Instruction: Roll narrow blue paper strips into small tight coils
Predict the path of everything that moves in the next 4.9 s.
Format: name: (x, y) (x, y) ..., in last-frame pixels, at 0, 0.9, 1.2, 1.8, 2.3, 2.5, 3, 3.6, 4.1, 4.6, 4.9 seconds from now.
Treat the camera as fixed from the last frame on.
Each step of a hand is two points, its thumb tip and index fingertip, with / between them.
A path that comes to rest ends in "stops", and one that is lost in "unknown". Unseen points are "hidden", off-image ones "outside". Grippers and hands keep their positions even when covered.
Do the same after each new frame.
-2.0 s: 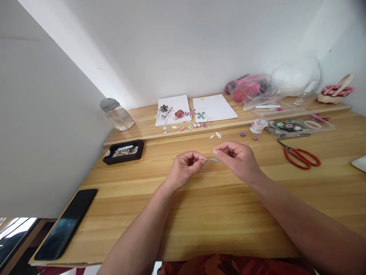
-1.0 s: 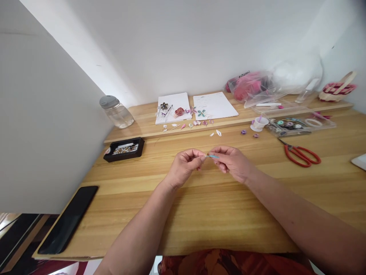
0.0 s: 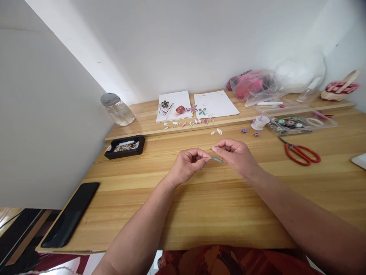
narrow blue and white paper strip: (216, 160) (217, 163) (214, 156) (213, 154) (212, 152) (206, 147) (218, 166) (206, 154) (213, 155) (216, 161) (217, 166)
left hand: (211, 159)/(209, 160) (211, 162)/(210, 163) (209, 156)/(206, 157) (204, 156)/(204, 157) (206, 153)/(204, 155) (200, 148)/(198, 150) (211, 163)/(210, 164) (202, 154)/(202, 155) (206, 155)/(204, 156) (202, 156)/(204, 157) (209, 161)/(210, 164)
right hand: (212, 149)/(214, 151) (211, 152)/(213, 156) (210, 151)/(214, 154) (209, 159)/(210, 162) (207, 153)/(210, 157) (202, 164)/(205, 167) (212, 150)/(214, 154) (206, 166)/(206, 169) (208, 153)/(210, 156) (207, 163)/(207, 165) (211, 151)/(215, 155)

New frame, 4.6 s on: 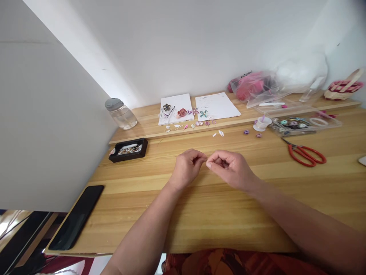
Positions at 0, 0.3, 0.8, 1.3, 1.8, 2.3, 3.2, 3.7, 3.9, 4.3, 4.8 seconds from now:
narrow blue and white paper strip: (218, 163) (220, 167) (208, 149) (219, 167) (210, 149) (210, 154) (211, 152) (211, 151) (210, 150) stops
left hand: (204, 158)/(206, 159) (212, 163)/(212, 165) (202, 150)/(201, 152) (211, 163)/(211, 165) (203, 150)/(202, 154) (209, 155)/(206, 158) (211, 155)/(208, 159) (206, 151)/(204, 157) (205, 151)/(203, 157) (202, 150)/(200, 154) (203, 150)/(202, 153)
right hand: (209, 165)/(210, 167) (214, 153)/(217, 157) (206, 165)/(211, 170) (215, 153)/(216, 156) (210, 163)/(214, 166) (212, 154)/(212, 155) (213, 154)/(213, 156) (219, 146)/(219, 140) (217, 148)/(216, 141) (208, 158)/(209, 159) (212, 158)/(211, 142)

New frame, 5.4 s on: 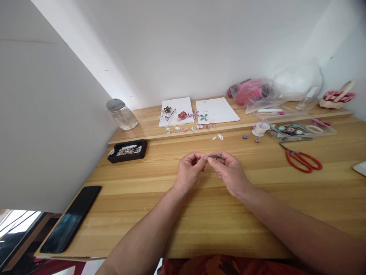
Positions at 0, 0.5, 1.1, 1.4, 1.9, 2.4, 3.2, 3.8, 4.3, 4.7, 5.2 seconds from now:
narrow blue and white paper strip: (215, 157) (217, 154) (218, 153) (217, 154) (218, 153) (218, 154) (220, 152) stops
left hand: (209, 157)/(207, 160) (208, 158)/(209, 155) (208, 158)/(209, 157) (211, 159)/(209, 159) (207, 155)/(209, 159) (208, 158)/(209, 156) (202, 152)/(206, 156) (213, 163)/(211, 159) (215, 165)/(212, 160) (216, 166)/(213, 164) (212, 168)/(211, 165)
right hand: (209, 158)/(211, 159) (212, 155)/(213, 154) (212, 155)/(214, 157) (211, 155)/(213, 158) (212, 154)/(214, 159) (212, 155)/(215, 159) (213, 153)/(218, 159) (214, 153)/(218, 160) (215, 153)/(217, 159) stops

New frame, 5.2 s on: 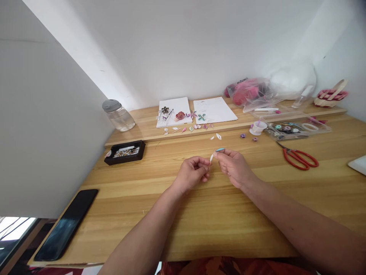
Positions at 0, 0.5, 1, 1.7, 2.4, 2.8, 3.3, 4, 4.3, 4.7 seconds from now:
left hand: (211, 168)/(210, 165) (205, 158)/(207, 162) (196, 152)/(209, 157) (212, 162)/(208, 162) (210, 162)/(207, 162) stops
right hand: (213, 153)/(216, 157) (215, 152)/(220, 155) (207, 159)/(210, 162) (209, 157)/(213, 161) (208, 157)/(210, 160) (208, 157)/(213, 160) (211, 157)/(216, 158) (210, 155)/(214, 159) stops

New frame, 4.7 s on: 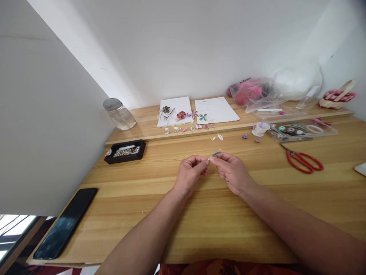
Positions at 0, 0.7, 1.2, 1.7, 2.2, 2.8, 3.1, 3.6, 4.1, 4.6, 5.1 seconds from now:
narrow blue and white paper strip: (215, 154) (213, 155) (210, 153) (207, 165) (216, 167) (206, 156) (204, 157) (210, 166) (215, 171) (209, 167) (207, 162)
left hand: (211, 161)/(208, 163) (208, 159)/(207, 162) (204, 156)/(203, 161) (205, 165)/(202, 168) (207, 168)/(206, 168) (200, 156)/(197, 159) (200, 156)/(196, 159) (203, 164)/(200, 166) (207, 170)/(205, 171) (207, 168)/(204, 170) (205, 162)/(202, 164)
right hand: (210, 157)/(213, 161) (210, 159)/(211, 161) (207, 162)/(209, 165) (213, 163)/(210, 166) (209, 161)/(211, 164) (205, 164)/(209, 168) (205, 168)/(208, 173) (213, 163)/(211, 165) (211, 163)/(210, 163) (210, 165)/(209, 166) (210, 169)/(206, 171)

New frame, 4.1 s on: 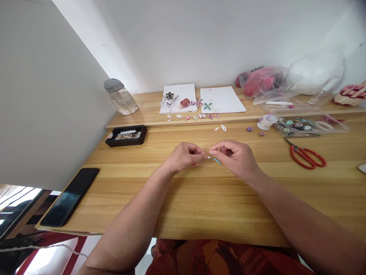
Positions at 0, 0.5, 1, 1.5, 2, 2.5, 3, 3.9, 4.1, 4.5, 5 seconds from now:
narrow blue and white paper strip: (216, 160) (210, 155) (209, 150) (207, 152) (214, 156) (209, 153) (209, 155) (217, 159) (217, 155) (209, 144) (207, 147)
left hand: (208, 158)/(205, 158) (208, 156)/(204, 158) (207, 150)/(203, 152) (205, 152)/(202, 154) (207, 154)/(204, 156) (206, 153)/(203, 155) (207, 154)/(204, 156) (210, 157)/(208, 158) (209, 154)/(207, 155) (203, 143)/(199, 147) (203, 146)/(200, 149)
right hand: (212, 151)/(211, 152) (212, 153)/(211, 154) (211, 157)/(207, 159) (213, 154)/(209, 154) (214, 152)/(212, 152) (213, 153)/(213, 154) (213, 154)/(213, 156) (212, 150)/(212, 153) (211, 149)/(212, 153) (206, 154)/(209, 158) (213, 152)/(211, 152)

